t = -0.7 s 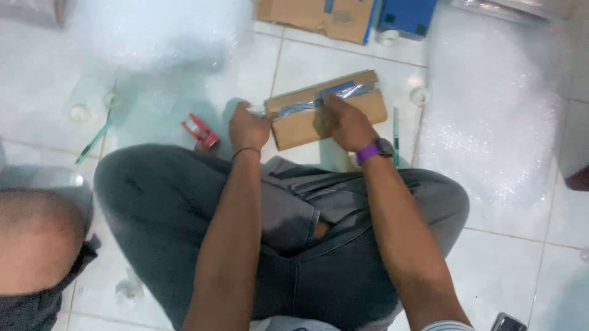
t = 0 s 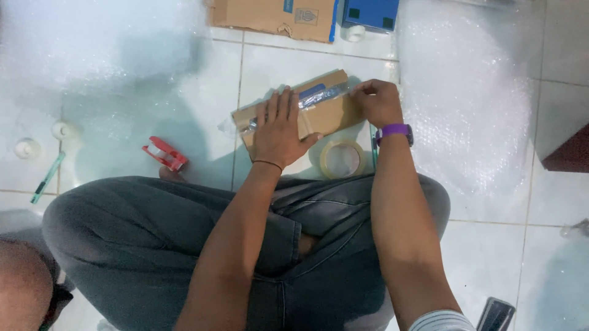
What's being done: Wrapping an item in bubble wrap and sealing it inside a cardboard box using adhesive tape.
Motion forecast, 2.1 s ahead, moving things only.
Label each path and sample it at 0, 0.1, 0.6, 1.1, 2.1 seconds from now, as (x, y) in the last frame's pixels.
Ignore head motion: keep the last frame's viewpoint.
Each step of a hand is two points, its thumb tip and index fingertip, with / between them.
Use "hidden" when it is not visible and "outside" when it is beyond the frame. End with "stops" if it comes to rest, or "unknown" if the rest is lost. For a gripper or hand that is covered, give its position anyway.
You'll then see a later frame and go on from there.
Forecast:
left hand: (322, 135)/(297, 93) (322, 134)/(297, 93) (323, 132)/(299, 92) (321, 107)/(318, 103) (321, 105)/(318, 102)
right hand: (359, 95)/(355, 92) (361, 93)/(355, 91) (373, 81)/(367, 82) (335, 107)/(338, 104) (384, 99)/(381, 98)

